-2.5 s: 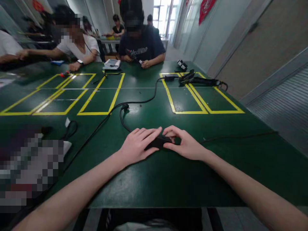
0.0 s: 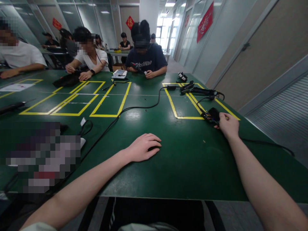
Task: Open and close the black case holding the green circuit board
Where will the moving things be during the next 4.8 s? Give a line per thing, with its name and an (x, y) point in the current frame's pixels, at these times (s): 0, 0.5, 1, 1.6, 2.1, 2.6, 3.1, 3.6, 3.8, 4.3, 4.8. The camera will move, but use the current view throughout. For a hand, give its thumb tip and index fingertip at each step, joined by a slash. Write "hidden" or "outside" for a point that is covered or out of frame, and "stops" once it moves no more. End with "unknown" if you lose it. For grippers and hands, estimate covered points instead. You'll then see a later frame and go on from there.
green circuit board with power cord: hidden (215, 116) (215, 117) (168, 141) (164, 143) (163, 143) (163, 143) (163, 141) (163, 142) (163, 139) (164, 149)
black case top cover: (214, 114) (216, 114) (215, 115) (165, 133) (162, 133) (161, 132) (161, 133) (162, 132) stops
black case bottom shell: (208, 117) (208, 116) (207, 117) (167, 147) (163, 151) (166, 153) (164, 147) stops
left hand: (159, 150)/(162, 149) (159, 150)/(161, 149) (159, 150)/(162, 149) (160, 150)/(163, 137) (164, 157)/(164, 135) (165, 158)/(162, 134) (159, 143)/(162, 138) (150, 143)/(160, 136) (152, 143)/(159, 134) (151, 139)/(156, 137) (154, 147)/(157, 146)
right hand: (217, 114)/(217, 115) (209, 115)/(224, 105) (210, 118)/(214, 114) (168, 145)/(162, 137) (165, 147)/(162, 141) (164, 147)/(161, 140) (164, 146)/(162, 141) (169, 140)/(162, 131) (176, 143)/(169, 134) (172, 140)/(172, 141) (173, 146)/(172, 152)

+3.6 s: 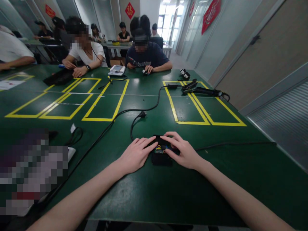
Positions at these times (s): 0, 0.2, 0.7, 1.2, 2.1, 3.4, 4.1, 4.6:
green circuit board with power cord: (161, 149) (161, 150) (162, 147) (162, 159) (161, 156) (161, 153) (161, 153) hidden
black case top cover: (161, 139) (161, 137) (161, 137) (161, 137) (161, 137) (160, 139) (160, 143) (161, 151)
left hand: (148, 151)/(158, 144) (149, 151)/(158, 141) (149, 148)/(153, 144) (151, 158)/(154, 156) (147, 148)/(144, 153) (154, 143)/(153, 135) (158, 139)/(159, 140) (155, 148)/(159, 142)
right hand: (168, 148)/(160, 139) (175, 152)/(168, 142) (171, 148)/(171, 149) (172, 156)/(171, 161) (170, 152)/(174, 160) (170, 147)/(163, 141) (168, 144)/(164, 139) (169, 152)/(166, 147)

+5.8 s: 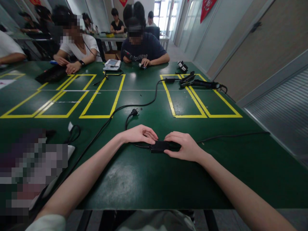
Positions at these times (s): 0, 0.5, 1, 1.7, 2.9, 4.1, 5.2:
black case top cover: (160, 146) (160, 146) (161, 146) (158, 148) (162, 135) (219, 107) hidden
black case bottom shell: (160, 151) (160, 151) (161, 151) (156, 152) (162, 141) (217, 111) hidden
left hand: (156, 146)/(157, 140) (159, 146)/(159, 144) (162, 144)/(159, 145) (162, 144)/(158, 146) (161, 142)/(158, 138) stops
right hand: (165, 150)/(164, 146) (165, 141)/(164, 146) (177, 131)/(189, 146) (160, 145)/(177, 149) (166, 142)/(166, 136) (211, 110)/(217, 108) unknown

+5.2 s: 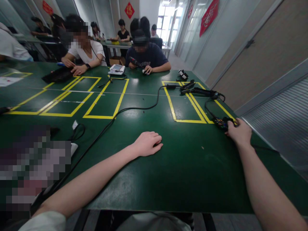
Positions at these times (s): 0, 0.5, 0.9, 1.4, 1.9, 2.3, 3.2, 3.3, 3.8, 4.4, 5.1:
green circuit board with power cord: hidden (225, 121) (200, 133) (161, 153) (163, 149) (160, 150) (156, 147) (156, 146) stops
black case top cover: hidden (226, 119) (216, 122) (197, 130) (163, 143) (159, 137) stops
black case bottom shell: hidden (217, 121) (201, 134) (159, 165) (163, 162) (159, 155) stops
left hand: (161, 145)/(156, 146) (161, 145)/(156, 146) (161, 145)/(156, 146) (167, 157)/(162, 148) (161, 162)/(164, 139) (159, 160)/(162, 138) (148, 147)/(149, 143) (148, 146)/(150, 143) (149, 147)/(151, 141) (148, 145)/(149, 139) (145, 140)/(141, 144)

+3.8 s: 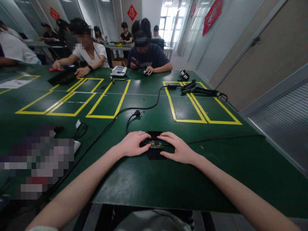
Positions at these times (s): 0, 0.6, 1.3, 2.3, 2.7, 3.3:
left hand: (149, 146)/(151, 140) (148, 144)/(149, 138) (145, 139)/(140, 142) (143, 144)/(142, 147) (143, 145)/(142, 148) (147, 142)/(153, 128)
right hand: (162, 151)/(157, 138) (164, 144)/(159, 135) (165, 140)/(165, 144) (163, 144)/(162, 148) (162, 144)/(163, 146) (162, 141)/(158, 128)

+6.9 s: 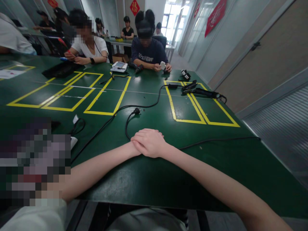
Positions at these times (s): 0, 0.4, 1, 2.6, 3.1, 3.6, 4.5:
black case top cover: hidden hidden (154, 145) hidden hidden hidden (225, 123)
black case bottom shell: hidden hidden (154, 150) hidden hidden hidden (216, 124)
left hand: (177, 138)/(177, 137) (166, 123)/(167, 117) unknown
right hand: (131, 145)/(133, 145) (136, 141)/(133, 138) (150, 140)/(144, 134) unknown

